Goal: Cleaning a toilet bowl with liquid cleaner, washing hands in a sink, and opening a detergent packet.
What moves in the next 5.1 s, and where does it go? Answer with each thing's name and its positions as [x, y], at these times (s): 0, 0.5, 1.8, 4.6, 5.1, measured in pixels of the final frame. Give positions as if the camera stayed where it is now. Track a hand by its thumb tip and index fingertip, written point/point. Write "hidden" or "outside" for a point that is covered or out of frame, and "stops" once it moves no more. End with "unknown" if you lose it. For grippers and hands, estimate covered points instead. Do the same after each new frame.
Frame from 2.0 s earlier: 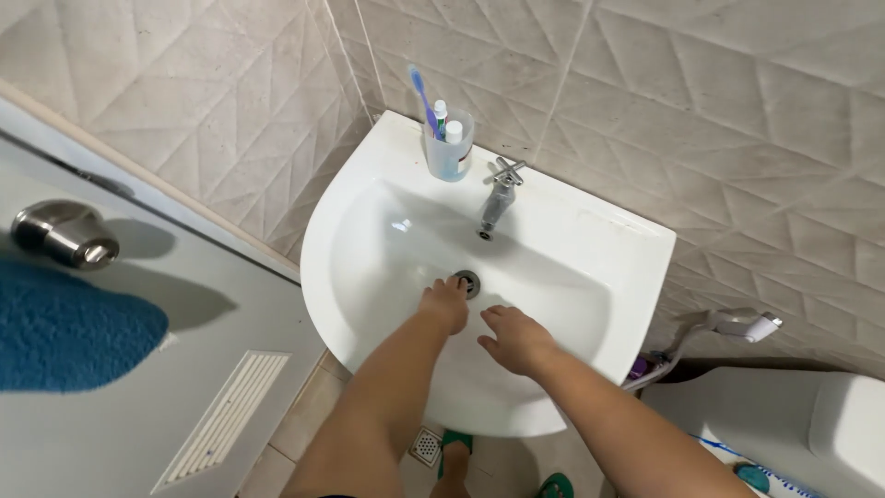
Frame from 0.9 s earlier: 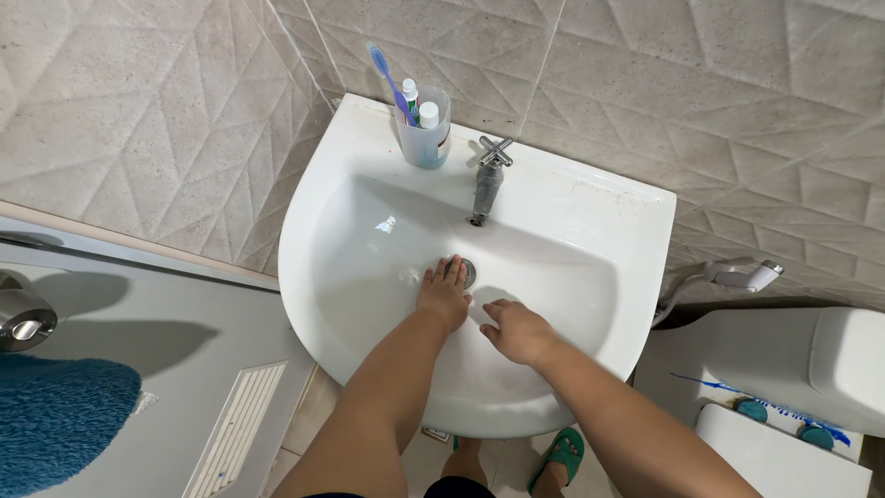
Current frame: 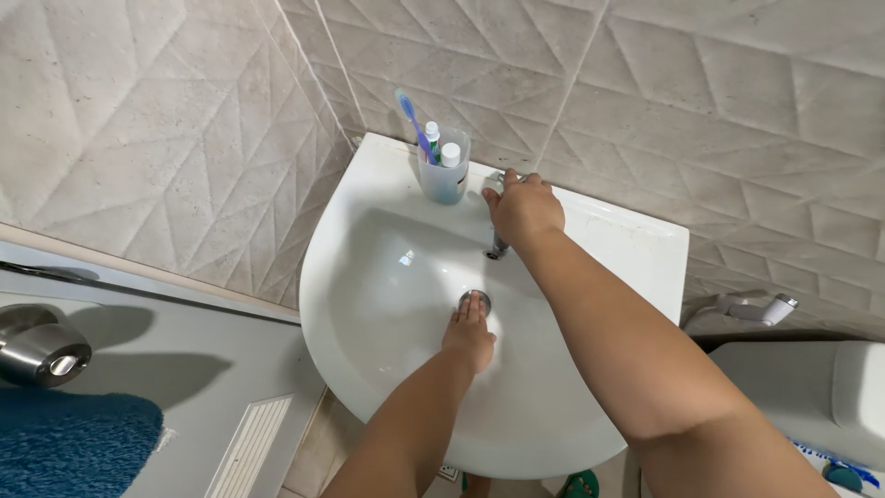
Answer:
chrome cross-shaped faucet handle: [512, 181] [510, 177] [485, 189] stops
left hand: [492, 331]/[480, 300] [496, 333]/[482, 298] [526, 375]/[516, 329] unknown
right hand: [488, 190]/[513, 167] [499, 190]/[514, 181] [836, 434]/[838, 402] outside outside

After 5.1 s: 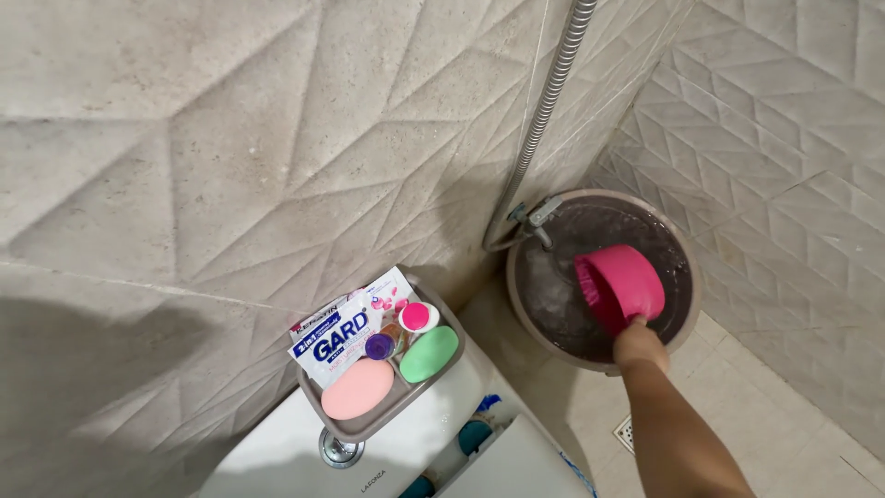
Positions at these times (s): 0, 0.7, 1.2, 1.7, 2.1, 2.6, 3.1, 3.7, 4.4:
pink plastic water dipper: [621, 288] [673, 333] [596, 375] outside outside outside outside outside outside
right hand: [640, 319]/[640, 323] [703, 395]/[684, 409] [685, 467]/[671, 468] outside outside outside outside outside outside

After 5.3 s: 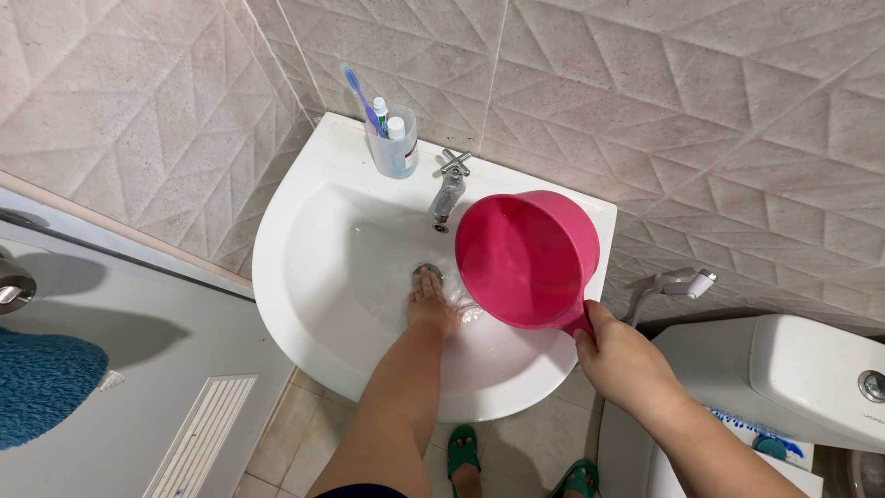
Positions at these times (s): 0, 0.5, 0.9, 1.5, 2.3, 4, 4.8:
pink plastic water dipper: [526, 260] [522, 253] [514, 243] [566, 224] outside outside [588, 264]
left hand: [458, 306]/[431, 273] [458, 306]/[433, 272] [457, 307]/[433, 274] [465, 293]/[451, 297] [618, 314]/[611, 307] [720, 344]/[705, 342] [498, 287]/[496, 283]
right hand: [580, 333]/[590, 303] [575, 335]/[584, 303] [564, 333]/[574, 303] [591, 331]/[594, 307] outside outside [646, 356]/[654, 335]

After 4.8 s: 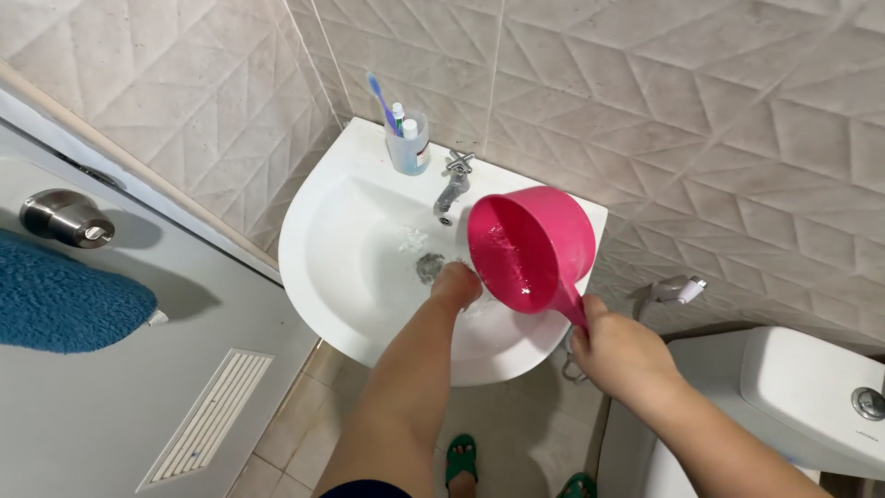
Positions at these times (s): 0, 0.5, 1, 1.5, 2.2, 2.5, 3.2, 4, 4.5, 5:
pink plastic water dipper: [531, 249] [501, 229] [613, 252] outside outside hidden hidden hidden hidden hidden
left hand: [471, 281]/[472, 278] [478, 277]/[474, 274] [458, 269]/[455, 274] [476, 281]/[464, 283] [519, 337]/[512, 319] [486, 397]/[482, 393] outside outside outside outside
right hand: [576, 332]/[588, 316] [543, 339]/[556, 309] [638, 400]/[657, 366] outside outside unknown

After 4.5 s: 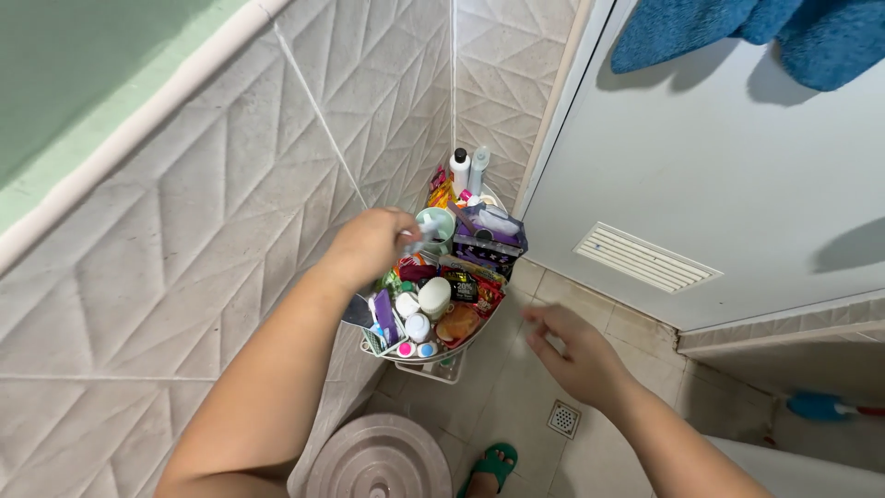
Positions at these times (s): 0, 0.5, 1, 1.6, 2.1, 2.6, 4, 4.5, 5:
Ariel detergent packet: [419, 235] [561, 343] [669, 427] outside outside [834, 491] [702, 440] [721, 456] [752, 483]
left hand: [403, 242]/[413, 239] [564, 330]/[565, 313] [680, 393]/[683, 383] [838, 438]/[834, 430] outside [796, 476]/[836, 467] [694, 418]/[691, 400] [702, 425]/[704, 414] [685, 438]/[689, 423]
right hand: [530, 339]/[525, 320] [581, 321]/[572, 319] [675, 367]/[652, 353] [846, 447]/[818, 436] [869, 457]/[849, 456] [799, 398]/[788, 399] [701, 415]/[688, 405] [706, 423]/[702, 418] [718, 411]/[710, 405]

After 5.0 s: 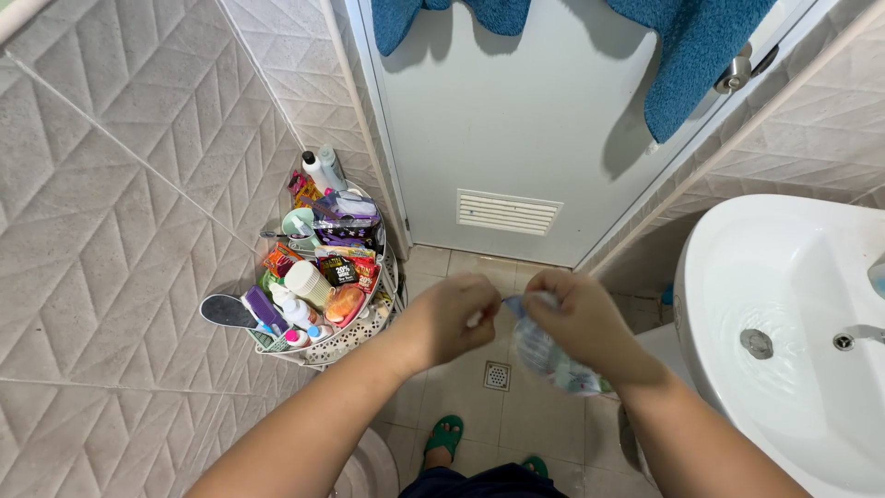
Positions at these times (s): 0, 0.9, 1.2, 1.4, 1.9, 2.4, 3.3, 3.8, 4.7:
Ariel detergent packet: [553, 349] [546, 299] [507, 327] [506, 324] [497, 343] [485, 344] [503, 376] [547, 386] [577, 345]
left hand: [491, 324]/[490, 310] [496, 305]/[494, 311] [492, 304]/[492, 308] [495, 306]/[494, 304] [489, 318]/[509, 325] [478, 310]/[493, 320] [503, 325]/[502, 337] [544, 325]/[540, 340] [565, 319]/[559, 319]
right hand: [528, 298]/[528, 297] [515, 314]/[512, 316] [508, 304]/[506, 301] [508, 301]/[505, 298] [502, 320]/[485, 314] [493, 328]/[486, 313] [512, 343]/[508, 336] [567, 357]/[566, 348] [579, 324]/[581, 323]

